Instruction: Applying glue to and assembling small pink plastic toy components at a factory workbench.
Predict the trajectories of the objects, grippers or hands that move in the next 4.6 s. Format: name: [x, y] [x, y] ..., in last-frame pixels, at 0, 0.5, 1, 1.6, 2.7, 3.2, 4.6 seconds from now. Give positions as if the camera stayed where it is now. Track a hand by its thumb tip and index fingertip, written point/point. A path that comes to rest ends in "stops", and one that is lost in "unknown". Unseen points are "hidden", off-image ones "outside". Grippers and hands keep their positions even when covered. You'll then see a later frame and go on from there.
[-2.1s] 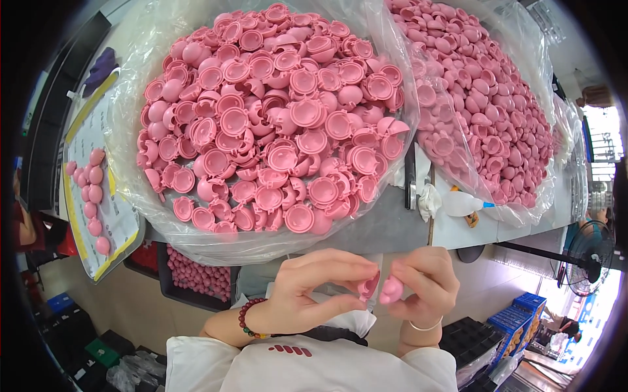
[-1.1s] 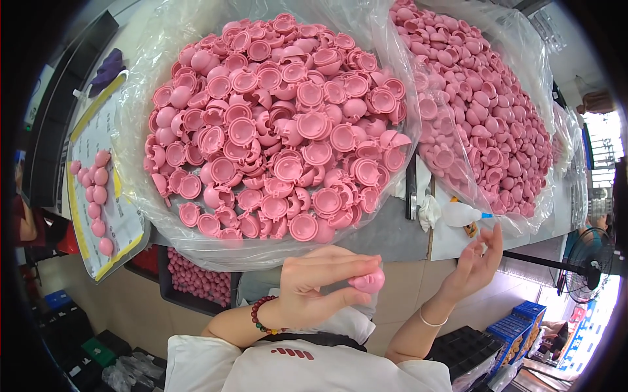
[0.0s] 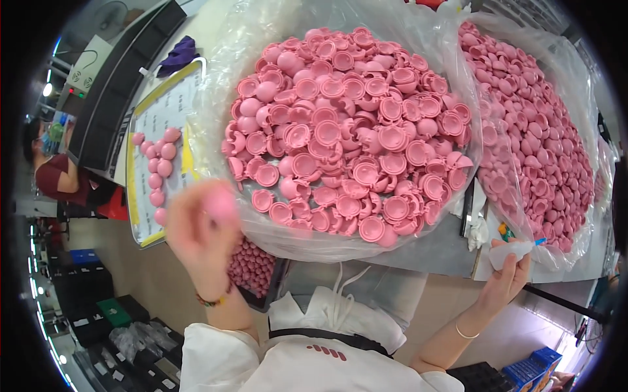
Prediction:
glue bottle with blue nozzle: [512, 253] [509, 254] [461, 302] [476, 319] [474, 312] [515, 239] [505, 236]
pink rimmed half-shell: [221, 205] [173, 188] stops
pink rimmed half-shell: [266, 175] [261, 167] [419, 300] [414, 284] [408, 288] [409, 297] [409, 294]
left hand: [244, 222]/[220, 192] [266, 180]/[257, 171] [411, 318]/[431, 288] [397, 305]/[407, 269] [393, 308]/[404, 275] [393, 312]/[402, 285] [395, 318]/[400, 274]
right hand: [514, 256]/[514, 240] [511, 261]/[512, 245] [460, 321]/[463, 286] [459, 371]/[461, 305] [463, 361]/[460, 296] [509, 246]/[523, 240] [451, 280]/[470, 260]

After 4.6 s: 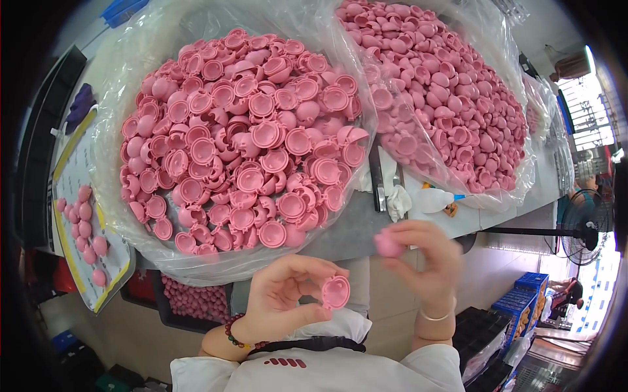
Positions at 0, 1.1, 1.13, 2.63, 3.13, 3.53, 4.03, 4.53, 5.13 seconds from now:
glue bottle with blue nozzle: [434, 200] [434, 200] [434, 200] [450, 221] [452, 230] [454, 260] [388, 308] [437, 290] [409, 322]
pink rimmed half-shell: [336, 292] [341, 287] [339, 289] [149, 271] [103, 216] stops
small pink toy cap: [389, 244] [347, 291] [344, 294] hidden hidden hidden hidden hidden hidden
pink rimmed half-shell: [163, 228] [163, 228] [163, 228] [163, 228] [161, 223] [155, 232] [335, 295] [352, 288] [349, 286]
left hand: [332, 319]/[323, 273] [346, 315]/[343, 271] [346, 316]/[344, 271] [166, 291]/[150, 260] [168, 228]/[158, 227] [167, 226]/[154, 217] [339, 313]/[344, 278] [344, 316]/[349, 268] [340, 309]/[340, 267]
right hand: [387, 260]/[400, 236] [350, 291]/[364, 289] [349, 294]/[363, 294] [463, 222]/[448, 203] [467, 232]/[450, 209] [470, 266]/[452, 236] [410, 325]/[373, 282] [443, 314]/[441, 266] [416, 363]/[406, 299]

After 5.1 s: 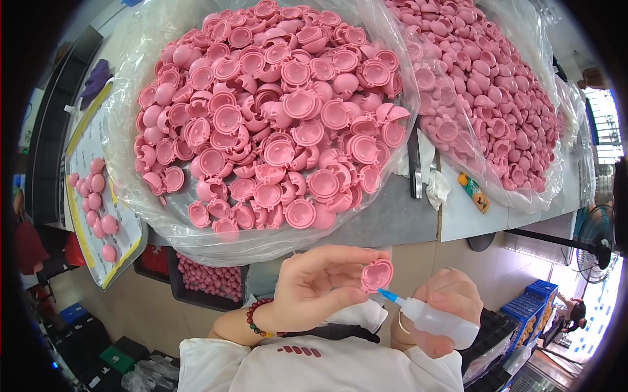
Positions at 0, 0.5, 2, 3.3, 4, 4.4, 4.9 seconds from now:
glue bottle with blue nozzle: [438, 321] [445, 319] [472, 193] [472, 193] [472, 193] [472, 193] [491, 213]
pink rimmed half-shell: [377, 276] [379, 281] [360, 283] [366, 275] [365, 273] [367, 280] [348, 299]
small pink toy cap: hidden hidden hidden [397, 272] [371, 277] [372, 285] hidden
left hand: [364, 301]/[369, 254] [362, 300]/[375, 260] [341, 289]/[352, 256] [360, 296]/[360, 257] [371, 301]/[371, 254] [372, 304]/[375, 263] [354, 324]/[370, 277]
right hand: [436, 365]/[435, 295] [441, 360]/[442, 290] [520, 171]/[524, 162] [390, 275]/[402, 249] [391, 285]/[407, 278] [477, 220]/[504, 207] [486, 205]/[492, 192]

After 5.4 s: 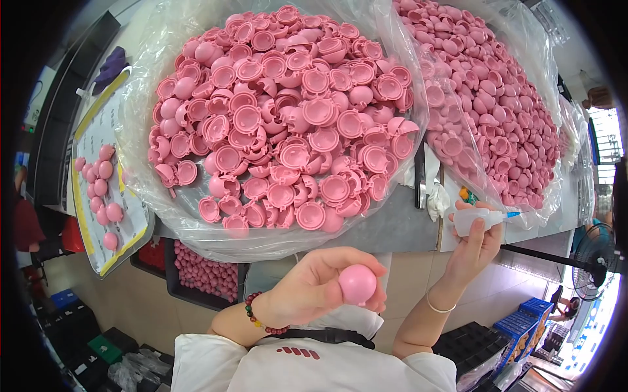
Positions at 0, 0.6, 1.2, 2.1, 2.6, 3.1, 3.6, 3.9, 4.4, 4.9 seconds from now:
glue bottle with blue nozzle: [478, 220] [477, 220] [478, 261] [439, 324] [442, 318] [444, 314] [486, 249] [474, 209] stops
pink rimmed half-shell: [357, 284] [104, 197] [109, 193] stops
pink rimmed half-shell: [209, 210] [209, 210] [208, 244] [373, 284] [374, 287] [371, 289] [368, 288] [363, 290] [354, 289] [368, 294]
left hand: [334, 286]/[377, 268] [111, 196]/[97, 183] [220, 242]/[213, 226] [363, 309]/[365, 265] [360, 310]/[370, 266] [363, 319]/[368, 271] [359, 312]/[366, 270] [343, 305]/[365, 262] [340, 298]/[355, 263] [344, 303]/[369, 264]
right hand: [483, 216]/[482, 204] [479, 217]/[478, 203] [493, 269]/[487, 233] [440, 369]/[432, 298] [442, 364]/[438, 291] [441, 362]/[442, 287] [488, 267]/[505, 243] [475, 216]/[495, 205] [517, 186]/[528, 177] [514, 180]/[517, 172]

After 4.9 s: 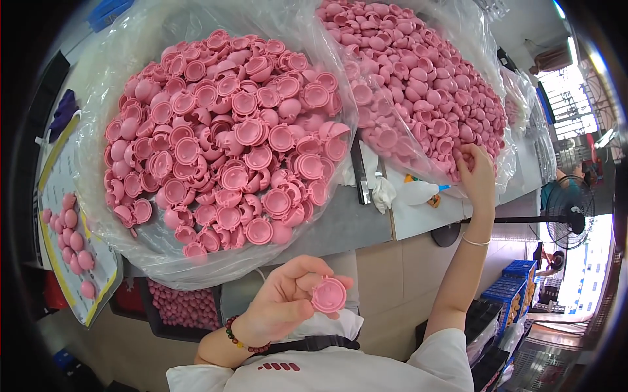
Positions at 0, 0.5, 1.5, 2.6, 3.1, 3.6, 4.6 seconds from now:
glue bottle with blue nozzle: [418, 192] [418, 192] [418, 192] [418, 192] [418, 192] [418, 192] [430, 203]
pink rimmed half-shell: [329, 295] [322, 289] [332, 283] [341, 281] [341, 280] [335, 286] [308, 288]
small pink toy cap: [461, 155] [355, 241] [341, 279] [349, 281] [345, 285] [339, 290] hidden
left hand: [307, 308]/[323, 267] [307, 309]/[303, 264] [329, 300]/[322, 264] [337, 301]/[335, 266] [348, 308]/[340, 265] [345, 307]/[338, 271] [282, 300]/[329, 274]
right hand: [462, 156]/[464, 148] [365, 251]/[371, 244] [344, 281]/[344, 261] [343, 283]/[352, 268] [336, 288]/[353, 275] [376, 278]/[399, 261] [431, 201]/[428, 190]

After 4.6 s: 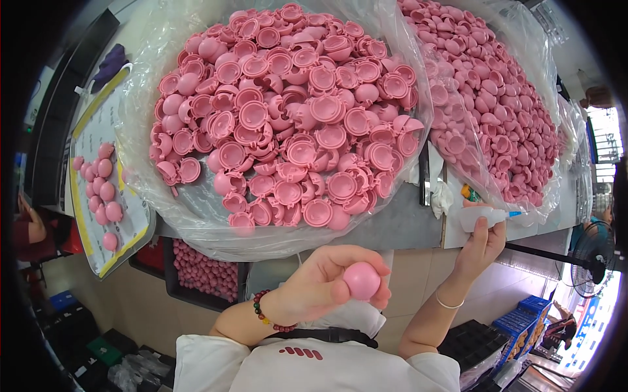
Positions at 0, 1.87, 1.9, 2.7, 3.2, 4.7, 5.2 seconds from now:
glue bottle with blue nozzle: [484, 218] [475, 208] [475, 208] [460, 231] [484, 253] [444, 312] [444, 306]
pink rimmed half-shell: [361, 280] [177, 217] [141, 202] hidden hidden hidden hidden
pink rimmed half-shell: hidden hidden hidden [209, 199] [159, 206] hidden [369, 274]
left hand: [336, 289]/[382, 270] [192, 216]/[164, 205] [164, 210]/[141, 200] [204, 185]/[197, 179] [171, 202]/[164, 170] unknown
right hand: [483, 216]/[481, 204] [471, 222]/[493, 219] [468, 218]/[491, 213] [461, 230]/[466, 216] [486, 258]/[482, 234] [442, 356]/[434, 287] [443, 345]/[435, 279]

